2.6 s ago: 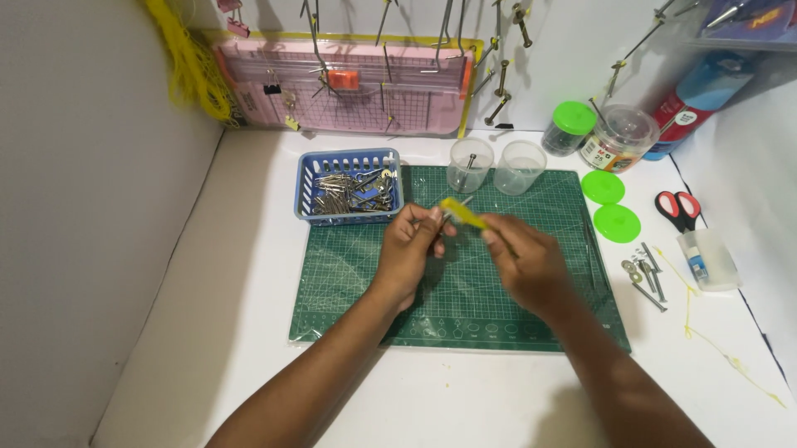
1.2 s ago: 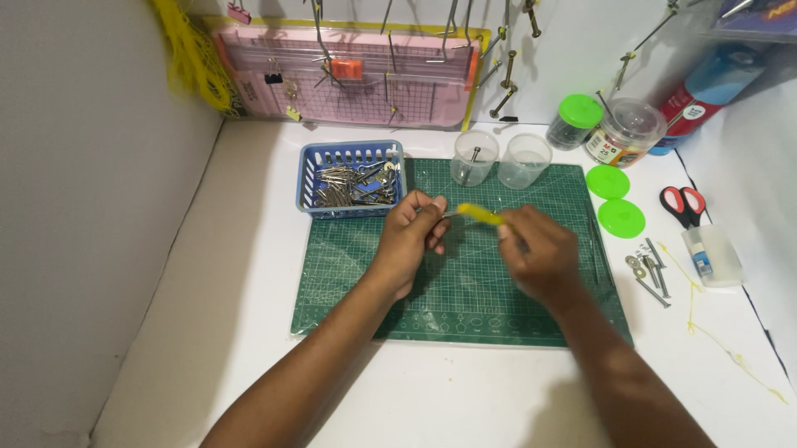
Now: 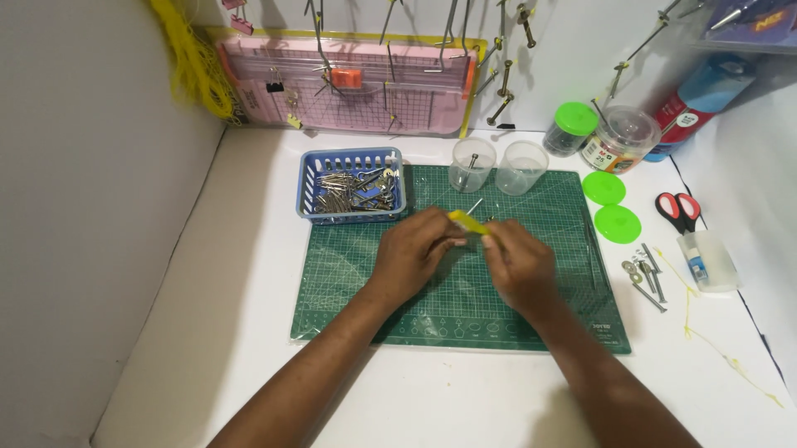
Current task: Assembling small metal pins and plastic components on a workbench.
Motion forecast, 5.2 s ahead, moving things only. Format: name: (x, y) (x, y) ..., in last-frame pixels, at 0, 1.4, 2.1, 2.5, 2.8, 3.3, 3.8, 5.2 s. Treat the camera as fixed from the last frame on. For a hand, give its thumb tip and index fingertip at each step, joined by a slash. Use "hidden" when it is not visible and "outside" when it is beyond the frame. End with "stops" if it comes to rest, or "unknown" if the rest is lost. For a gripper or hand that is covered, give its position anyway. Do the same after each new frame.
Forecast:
yellow toothbrush: (482, 230) (481, 229) (507, 219) (511, 210) (492, 223) (501, 220) (482, 229) (491, 229)
long silver bolt: (468, 212) (449, 225) (468, 233) (468, 222) (452, 212) (456, 215) (456, 227) (452, 218)
left hand: (463, 243)/(458, 234) (441, 220)/(437, 229) (456, 229)/(459, 232) (459, 239)/(458, 228) (442, 225)/(441, 222) (444, 227)/(442, 226) (457, 239)/(447, 232) (452, 239)/(441, 230)
right hand: (495, 232)/(493, 223) (488, 233)/(487, 221) (493, 229)/(484, 230) (515, 217)/(495, 226) (497, 224)/(492, 231) (501, 224)/(496, 228) (485, 231)/(485, 228) (492, 232)/(494, 227)

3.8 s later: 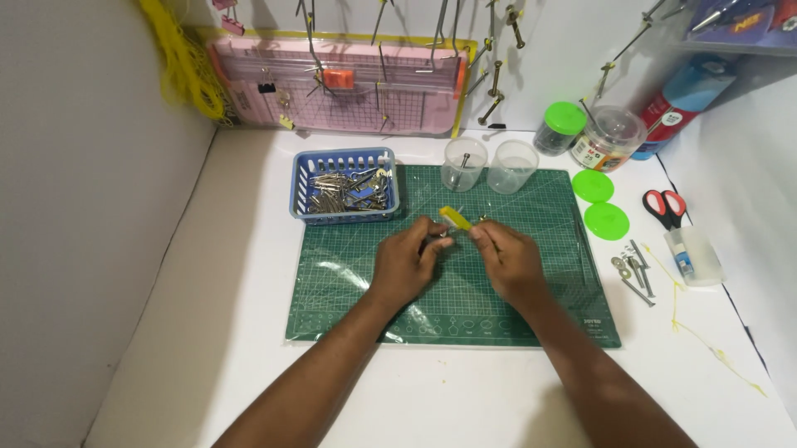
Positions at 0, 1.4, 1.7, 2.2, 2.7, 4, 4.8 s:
yellow toothbrush: (472, 229) (480, 229) (472, 229) (468, 238) (475, 234) (489, 223) (485, 226)
long silver bolt: (447, 228) (443, 219) (449, 209) (453, 217) (460, 226) (445, 220) (442, 221)
left hand: (448, 239)/(438, 232) (443, 239)/(432, 230) (446, 238)/(435, 231) (450, 241)/(439, 234) (458, 250)/(450, 240) (430, 231)/(427, 231) (438, 237)/(433, 233)

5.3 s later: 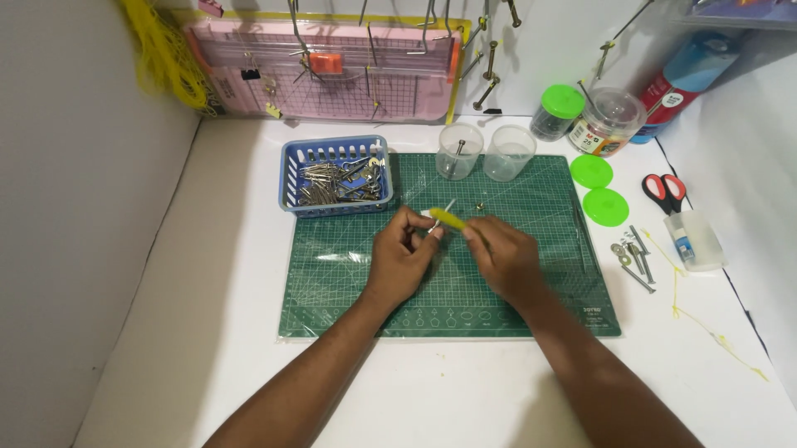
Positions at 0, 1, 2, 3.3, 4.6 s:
yellow toothbrush: (463, 227) (483, 217) (497, 203) (463, 223) (469, 224)
left hand: (440, 234)/(431, 232) (447, 232)/(435, 224) (448, 237)/(438, 232) (435, 228)/(429, 227) (427, 220)/(426, 222)
right hand: (471, 228)/(471, 222) (486, 220)/(487, 214) (498, 210)/(495, 207) (470, 227)/(469, 219) (473, 227)/(473, 220)

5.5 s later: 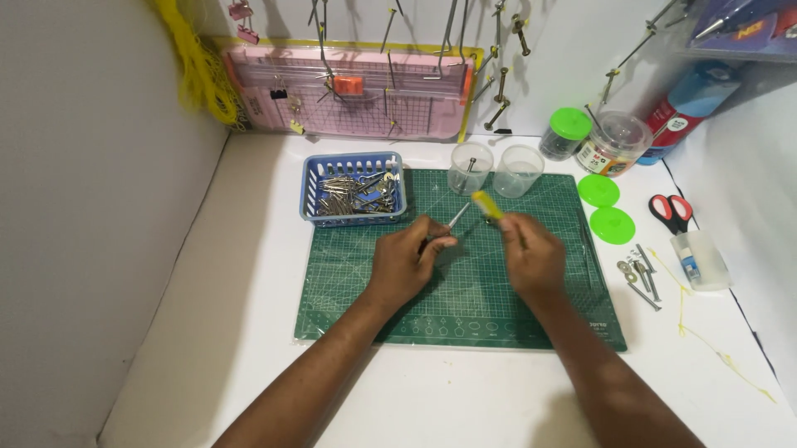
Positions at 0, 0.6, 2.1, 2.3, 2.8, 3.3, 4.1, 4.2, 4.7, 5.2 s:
yellow toothbrush: (501, 217) (480, 228) (511, 218) (484, 222) (476, 223) (497, 215) (505, 209) (492, 212) (504, 208) (478, 218)
long silver bolt: (456, 218) (461, 218) (464, 216) (453, 207) (462, 206) (451, 212) (455, 209) (449, 212) (452, 203) (455, 199)
left hand: (453, 239)/(441, 233) (453, 233)/(445, 232) (459, 242)/(455, 229) (450, 231)/(443, 218) (453, 237)/(446, 221) (448, 229)/(441, 214) (448, 229)/(439, 215) (448, 230)/(439, 216) (443, 216)/(439, 212) (445, 222)/(436, 218)
right hand: (502, 226)/(498, 220) (490, 230)/(489, 226) (506, 217)/(498, 220) (496, 226)/(487, 223) (490, 227)/(487, 218) (501, 222)/(502, 213) (509, 215)/(509, 207) (501, 217)/(501, 209) (511, 215)/(510, 206) (489, 223)/(488, 213)

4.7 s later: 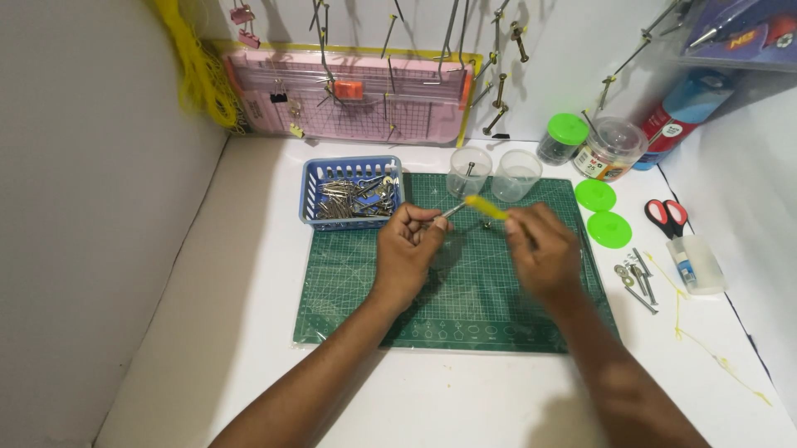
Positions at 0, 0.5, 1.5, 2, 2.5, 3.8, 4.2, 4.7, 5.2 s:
yellow toothbrush: (502, 215) (476, 224) (478, 233) (492, 224) (498, 220) (486, 227) (492, 222) (510, 213) (491, 223)
long silver bolt: (451, 210) (453, 207) (454, 220) (446, 224) (452, 220) (448, 231) (449, 227) stops
left hand: (442, 223)/(438, 219) (444, 229)/(435, 225) (445, 239)/(435, 226) (443, 239)/(434, 226) (441, 230)/(437, 228) (448, 244)/(438, 231) (445, 244)/(436, 231) stops
right hand: (509, 222)/(508, 214) (487, 229)/(486, 220) (489, 235)/(489, 225) (497, 231)/(497, 220) (504, 226)/(503, 218) (492, 234)/(492, 225) (497, 232)/(497, 221) (510, 223)/(509, 214) (496, 231)/(496, 220)

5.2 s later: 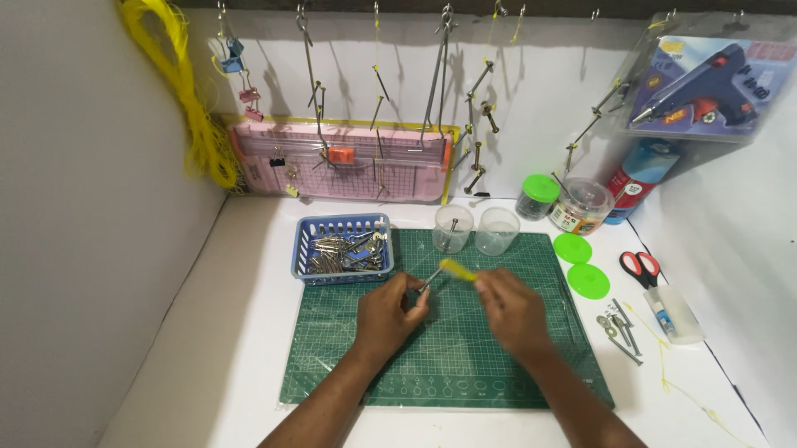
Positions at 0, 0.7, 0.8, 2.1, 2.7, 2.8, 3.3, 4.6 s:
yellow toothbrush: (473, 277) (476, 277) (473, 278) (459, 286) (477, 272) (466, 280) (455, 285) (476, 272)
left hand: (428, 297)/(418, 287) (427, 298)/(416, 287) (427, 297)/(416, 286) (428, 299)/(419, 289) (416, 285)/(413, 277) (413, 284)/(413, 277) (419, 289)/(413, 283) (414, 279)/(413, 278)

